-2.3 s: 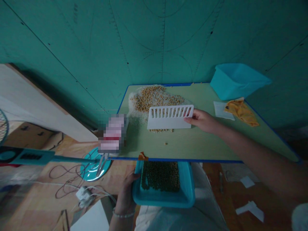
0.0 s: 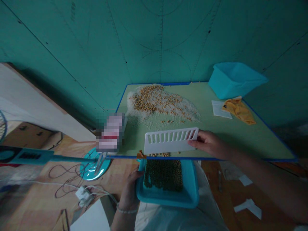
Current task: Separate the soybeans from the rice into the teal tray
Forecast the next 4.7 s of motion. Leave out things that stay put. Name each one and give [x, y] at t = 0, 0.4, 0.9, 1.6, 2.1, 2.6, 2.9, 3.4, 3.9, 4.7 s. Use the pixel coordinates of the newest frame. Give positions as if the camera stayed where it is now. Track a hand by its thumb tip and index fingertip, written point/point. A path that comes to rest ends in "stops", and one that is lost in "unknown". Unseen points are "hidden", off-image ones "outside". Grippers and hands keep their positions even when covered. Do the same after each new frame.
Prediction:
white slotted plastic scraper: [171, 141] [172, 145] [179, 134] [159, 108] [187, 109] [186, 100] [185, 104] [182, 110] [182, 109] [178, 117]
left hand: [145, 172]/[149, 159] [147, 171]/[151, 159] [147, 170]/[150, 160] [144, 172]/[148, 163] [146, 171]/[148, 165] unknown
right hand: [187, 143]/[183, 141] [188, 147]/[184, 146] [195, 140]/[192, 137] [170, 112]/[168, 109] [197, 113]/[198, 111] [196, 106]/[195, 104] [195, 109]/[194, 106] [193, 113]/[193, 111] [193, 114]/[192, 111] [190, 121]/[189, 117]

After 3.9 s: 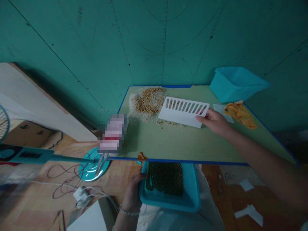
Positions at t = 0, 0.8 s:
white slotted plastic scraper: [183, 112] [179, 120]
right hand: [194, 117]/[194, 114] [191, 124]/[190, 120]

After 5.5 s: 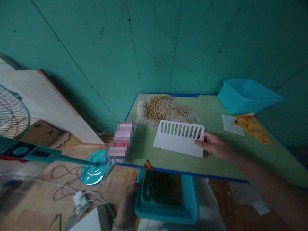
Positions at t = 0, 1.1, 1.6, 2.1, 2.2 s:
white slotted plastic scraper: [180, 138] [192, 126] [187, 129] [182, 133] [178, 138]
right hand: [192, 142]/[192, 139] [202, 131]/[205, 130] [199, 134]/[200, 132] [193, 139]/[194, 136] [192, 143]/[193, 140]

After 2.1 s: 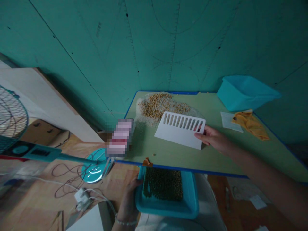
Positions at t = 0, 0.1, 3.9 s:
white slotted plastic scraper: [180, 130] [177, 135] [207, 155]
right hand: [192, 135]/[193, 133] [190, 140]/[191, 137] [224, 157]/[222, 154]

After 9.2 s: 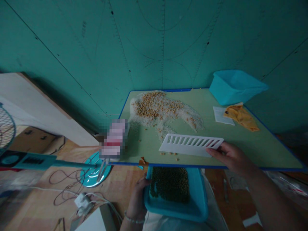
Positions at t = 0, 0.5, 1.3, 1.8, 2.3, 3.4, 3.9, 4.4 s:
white slotted plastic scraper: [191, 145] [188, 153] [176, 121] [161, 128] [162, 138] [192, 151] [200, 134] [207, 125]
teal tray holding beans: [176, 192] [176, 193] [168, 191] [151, 186] [152, 186] hidden [165, 190] [167, 190]
left hand: [149, 181]/[152, 173] [151, 180]/[154, 171] [145, 182]/[148, 172] [129, 182]/[128, 171] [128, 181]/[128, 169] unknown
right hand: [206, 149]/[201, 148] [204, 156]/[200, 156] [187, 127]/[186, 126] [174, 132]/[172, 133] [177, 143]/[172, 143] [207, 159]/[201, 155] [211, 141]/[209, 140] [214, 137]/[215, 134]

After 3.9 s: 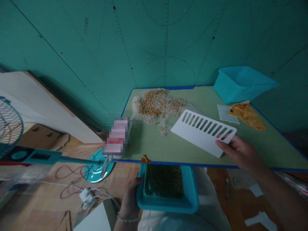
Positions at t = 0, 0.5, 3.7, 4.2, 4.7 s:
white slotted plastic scraper: [203, 132] [211, 124] [173, 115] [172, 118] [171, 120]
teal tray holding beans: [167, 188] [169, 188] [175, 190] stops
left hand: [142, 179]/[144, 163] [147, 177]/[150, 167] [150, 176]/[152, 169] [150, 175]/[153, 167] [151, 175]/[155, 167]
right hand: [215, 140]/[212, 138] [218, 135]/[219, 133] [185, 119]/[184, 117] [184, 121]/[183, 118] [184, 122]/[183, 120]

